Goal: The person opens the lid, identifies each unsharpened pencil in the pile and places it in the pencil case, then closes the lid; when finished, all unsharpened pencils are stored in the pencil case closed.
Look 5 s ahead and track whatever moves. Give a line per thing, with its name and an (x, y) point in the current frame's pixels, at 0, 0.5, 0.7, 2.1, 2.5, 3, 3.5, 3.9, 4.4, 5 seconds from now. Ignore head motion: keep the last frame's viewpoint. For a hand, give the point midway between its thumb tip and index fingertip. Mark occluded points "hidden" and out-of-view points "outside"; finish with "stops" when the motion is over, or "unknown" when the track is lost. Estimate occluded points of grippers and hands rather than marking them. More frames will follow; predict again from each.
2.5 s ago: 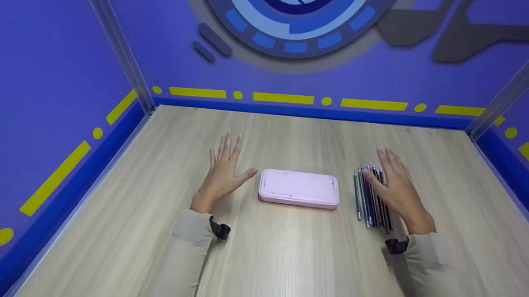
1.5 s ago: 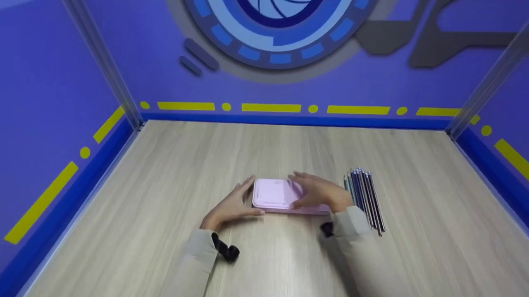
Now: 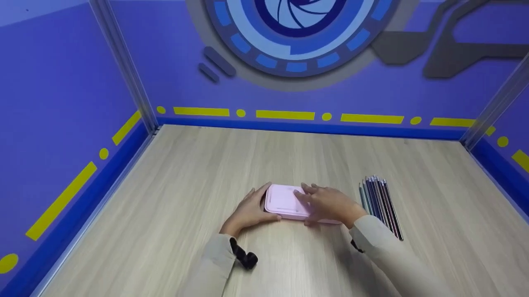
pink pencil case: (301, 204) (302, 203) (302, 203) (304, 204) (305, 203) (306, 202) (307, 202) (307, 197) (307, 194) (307, 189)
right hand: (302, 211) (303, 210) (303, 209) (312, 206) (319, 203) (327, 202) (332, 192) (335, 180) (341, 169) (346, 157)

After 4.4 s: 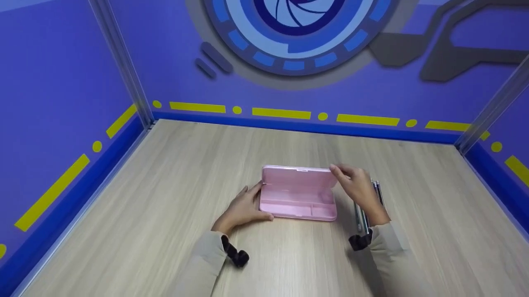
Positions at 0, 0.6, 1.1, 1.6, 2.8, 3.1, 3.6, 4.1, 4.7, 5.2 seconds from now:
right hand: (333, 170) (339, 158) (336, 158) (331, 168) (338, 163) (344, 168) (364, 179) (376, 190) (386, 204) (386, 207)

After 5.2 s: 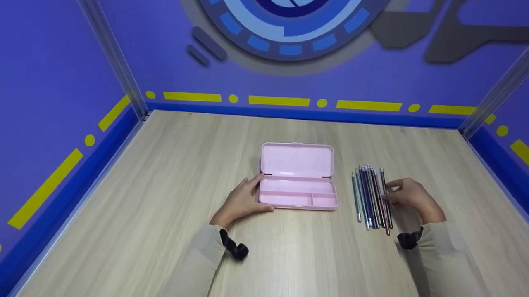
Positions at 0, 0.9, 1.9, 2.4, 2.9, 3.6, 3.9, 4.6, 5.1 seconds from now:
black pencil: (387, 198) (387, 193) (337, 167) (317, 170) (301, 175) (298, 191) stops
right hand: (387, 195) (385, 189) (339, 170) (320, 175) (304, 179) (306, 181) (315, 180) (356, 175) (375, 183)

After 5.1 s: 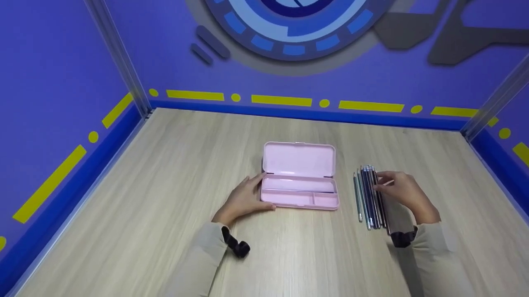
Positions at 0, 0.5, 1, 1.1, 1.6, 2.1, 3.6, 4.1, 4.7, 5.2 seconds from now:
red pencil: (383, 204) (383, 203) (385, 203) (385, 203) (387, 202) (385, 191) (328, 174) (307, 175) (299, 181) (299, 181)
right hand: (377, 183) (383, 196) (384, 198) (384, 197) (385, 195) (382, 187) (328, 177) (307, 177) (297, 183) (302, 185)

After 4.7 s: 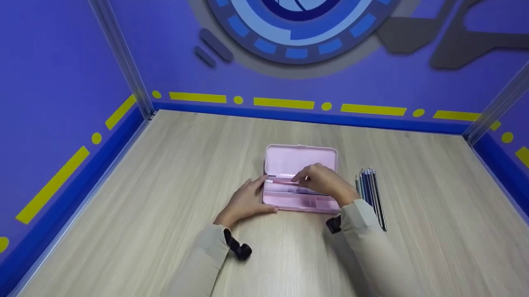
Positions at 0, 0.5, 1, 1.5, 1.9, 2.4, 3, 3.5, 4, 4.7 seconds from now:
dark pencil with white eraser: (379, 200) (379, 200) (379, 200) (379, 200) (379, 200) (380, 201) (383, 200) (384, 199) (383, 197) (382, 190)
right hand: (299, 186) (304, 188) (324, 184) (351, 183) (370, 184) (382, 194) (384, 198) (385, 198) (383, 198) (382, 189)

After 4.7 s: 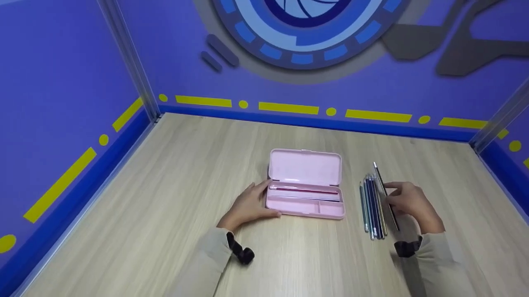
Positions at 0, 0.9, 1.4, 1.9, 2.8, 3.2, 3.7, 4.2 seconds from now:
dark pencil with white eraser: (387, 196) (350, 177) (326, 178) (311, 181) (306, 195) stops
right hand: (387, 195) (353, 181) (329, 181) (315, 186) (311, 192) (318, 191) (343, 189) (366, 193)

